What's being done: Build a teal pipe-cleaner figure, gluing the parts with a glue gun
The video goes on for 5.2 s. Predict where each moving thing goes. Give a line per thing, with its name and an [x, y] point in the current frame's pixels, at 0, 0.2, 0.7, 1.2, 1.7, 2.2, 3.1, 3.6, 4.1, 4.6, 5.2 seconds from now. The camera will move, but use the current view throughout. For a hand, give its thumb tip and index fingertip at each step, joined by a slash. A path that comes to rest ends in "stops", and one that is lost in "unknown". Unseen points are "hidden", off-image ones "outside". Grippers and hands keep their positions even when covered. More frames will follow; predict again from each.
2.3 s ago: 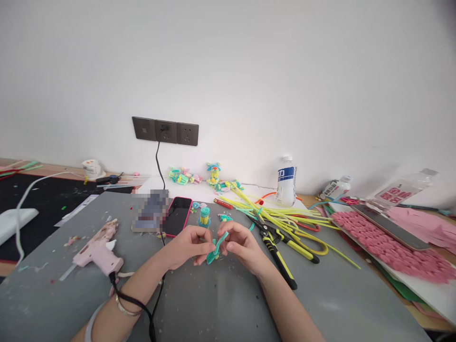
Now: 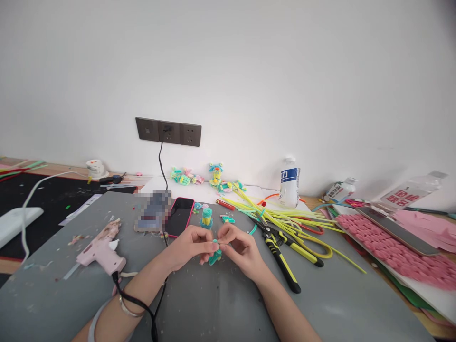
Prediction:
small folded teal pipe-cleaner piece: [215, 244] [215, 242] [214, 237] [217, 238] stops
left hand: [221, 246]/[207, 254] [221, 243]/[210, 254] [220, 240]/[209, 249] [219, 235]/[216, 243] [219, 236]/[216, 242] [221, 236]/[219, 241] [218, 238]/[215, 237] [219, 241]/[218, 239] [219, 241]/[215, 242] [219, 243]/[216, 244] [220, 238]/[217, 239]
right hand: [220, 245]/[224, 252] [221, 244]/[224, 253] [219, 241]/[219, 247] [221, 237]/[219, 245] [221, 239]/[223, 241] [224, 234]/[227, 242] [224, 236]/[223, 232] [223, 241]/[224, 242] stops

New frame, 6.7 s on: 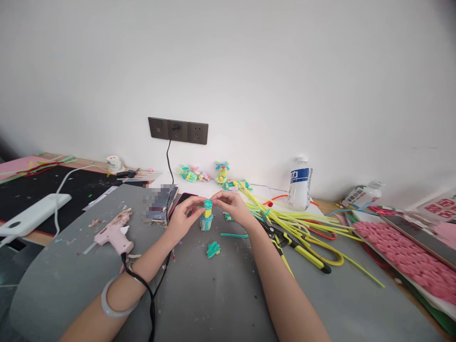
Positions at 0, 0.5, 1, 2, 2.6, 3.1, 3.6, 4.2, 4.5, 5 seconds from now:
small folded teal pipe-cleaner piece: [208, 203] [207, 204] [207, 204] [202, 210] [205, 207] [200, 208] [203, 211] [208, 217] [210, 220] [204, 215]
left hand: [205, 209]/[207, 201] [204, 209]/[205, 202] [204, 208]/[204, 201] [201, 207]/[199, 213] [201, 208]/[200, 216] [204, 212]/[202, 219] [205, 214]/[204, 228] [208, 222]/[206, 234] [208, 225]/[206, 234] [203, 216]/[200, 229]
right hand: [211, 201]/[211, 203] [210, 201]/[211, 203] [211, 200]/[211, 203] [204, 210]/[205, 212] [211, 202]/[213, 208] [205, 205]/[207, 211] [208, 205]/[211, 210] [205, 217]/[204, 215] [206, 219]/[207, 220] [205, 213]/[204, 213]

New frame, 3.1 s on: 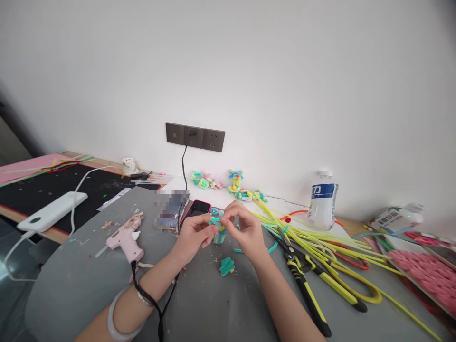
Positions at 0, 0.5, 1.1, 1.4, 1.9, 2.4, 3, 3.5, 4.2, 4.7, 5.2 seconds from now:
small folded teal pipe-cleaner piece: [216, 220] [220, 224] [225, 231] [227, 234] [220, 228] [218, 228] [219, 232] [221, 229] [221, 230] [222, 232] [220, 227]
left hand: [221, 226]/[218, 232] [221, 227]/[219, 242] [225, 236]/[221, 249] [225, 239]/[221, 249] [220, 229]/[215, 243] [219, 228]/[218, 246] [221, 234]/[213, 253] [220, 228]/[217, 239] [219, 225]/[217, 237] [223, 231]/[218, 240] [220, 225]/[215, 232]
right hand: [222, 218]/[224, 224] [225, 217]/[228, 224] [223, 232]/[221, 229] [225, 234]/[224, 234] [223, 227]/[220, 227] [221, 223]/[220, 226] [221, 229]/[220, 235] [224, 226]/[223, 229] [224, 226]/[218, 230] [224, 227]/[221, 233] [222, 223]/[219, 228]

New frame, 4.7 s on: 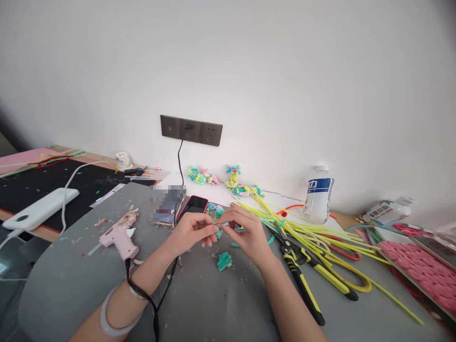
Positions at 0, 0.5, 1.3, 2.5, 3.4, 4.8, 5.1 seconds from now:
small folded teal pipe-cleaner piece: [219, 227] [217, 223] [215, 224] [217, 225] [217, 226] [225, 244] [215, 218]
left hand: [220, 227]/[214, 235] [217, 220]/[211, 227] [215, 217]/[210, 227] [218, 220]/[215, 230] [219, 222]/[214, 232] [229, 248]/[222, 254] [216, 217]/[212, 228]
right hand: [220, 222]/[218, 228] [219, 219]/[216, 223] [218, 223]/[214, 224] [219, 224]/[215, 225] [220, 226]/[220, 230] [226, 248]/[222, 239] [232, 214]/[234, 214]

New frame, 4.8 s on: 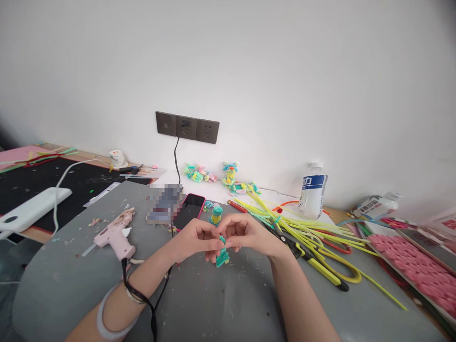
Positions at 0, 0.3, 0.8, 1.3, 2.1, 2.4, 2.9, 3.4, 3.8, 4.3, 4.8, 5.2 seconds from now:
small folded teal pipe-cleaner piece: [222, 241] [212, 216] [214, 214] [214, 219] [216, 218] [216, 219] [217, 226] [216, 215] [214, 217] [216, 220] [218, 220] [224, 224]
left hand: [226, 246]/[219, 251] [213, 214]/[209, 226] [213, 212]/[214, 225] [213, 215]/[208, 226] [215, 219]/[212, 222] [214, 219]/[210, 222] [216, 229]/[210, 234] [214, 216]/[211, 223] [213, 216]/[209, 222] [214, 218]/[211, 226] stops
right hand: [224, 245]/[220, 237] [229, 212]/[231, 211] [217, 217]/[215, 214] [214, 222]/[214, 218] [219, 219]/[218, 219] [218, 219]/[217, 220] [218, 228]/[216, 226] [218, 216]/[220, 218] [217, 219]/[216, 221] [216, 221]/[215, 222] [223, 214]/[224, 216] [225, 219]/[230, 226]

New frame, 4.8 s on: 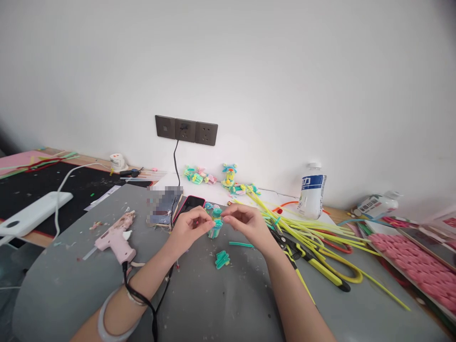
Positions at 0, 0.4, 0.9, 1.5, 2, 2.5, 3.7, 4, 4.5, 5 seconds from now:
small folded teal pipe-cleaner piece: [218, 221] [224, 225] [233, 240] [230, 242] stops
teal and yellow pipe-cleaner figure body: [214, 229] [214, 229] [217, 220] [212, 225] [215, 221] [209, 219] stops
pink hot glue gun: [116, 238] [116, 238] [116, 238] [116, 238] [108, 232] [231, 212] [247, 236] stops
left hand: [216, 221]/[211, 228] [214, 219]/[213, 228] [218, 233]/[216, 208] [215, 234]/[216, 222] [215, 232]/[218, 222] [214, 219]/[215, 211] [209, 223]/[212, 213] stops
right hand: [223, 216]/[224, 218] [225, 221]/[230, 227] [231, 233]/[240, 240] [118, 258]/[131, 245] [107, 255]/[125, 230] [229, 224]/[213, 224] [250, 243]/[232, 252] stops

